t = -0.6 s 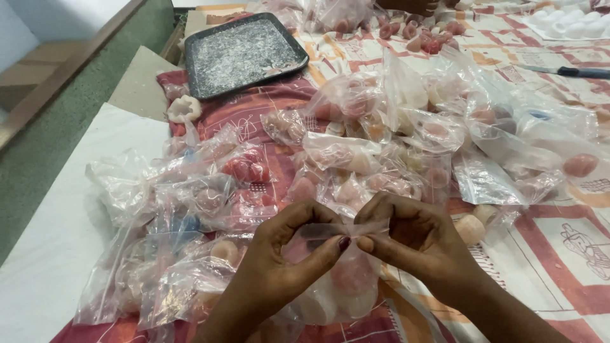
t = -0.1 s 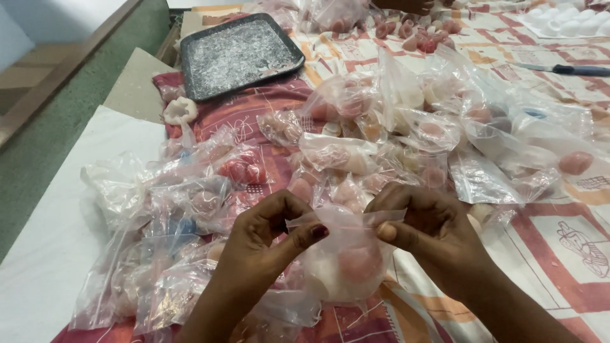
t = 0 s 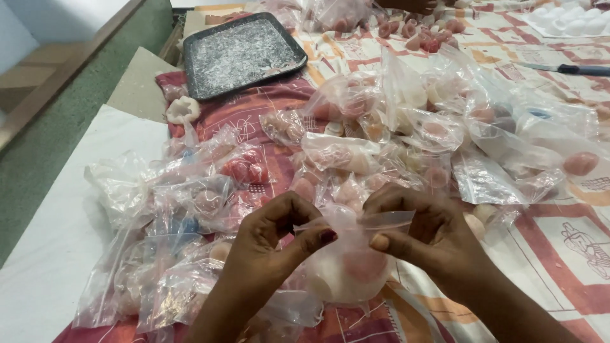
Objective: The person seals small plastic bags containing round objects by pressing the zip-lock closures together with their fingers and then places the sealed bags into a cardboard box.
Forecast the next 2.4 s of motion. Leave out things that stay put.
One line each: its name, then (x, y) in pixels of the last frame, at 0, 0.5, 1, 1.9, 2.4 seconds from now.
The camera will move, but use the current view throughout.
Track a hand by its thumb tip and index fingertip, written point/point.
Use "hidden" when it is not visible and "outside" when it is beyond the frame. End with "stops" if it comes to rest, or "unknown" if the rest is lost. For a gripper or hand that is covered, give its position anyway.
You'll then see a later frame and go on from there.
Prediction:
clear zip-lock bag of pink and white round pieces: (350, 259) (342, 258) (339, 253) (334, 255) (328, 261)
left hand: (327, 238)/(318, 232) (323, 228)/(312, 227) (327, 223)/(325, 217) (317, 222)/(304, 194) (296, 242)/(305, 229)
right hand: (378, 240)/(373, 227) (367, 239)/(367, 234) (374, 218)/(363, 196) (365, 224)/(356, 202) (354, 238)/(344, 224)

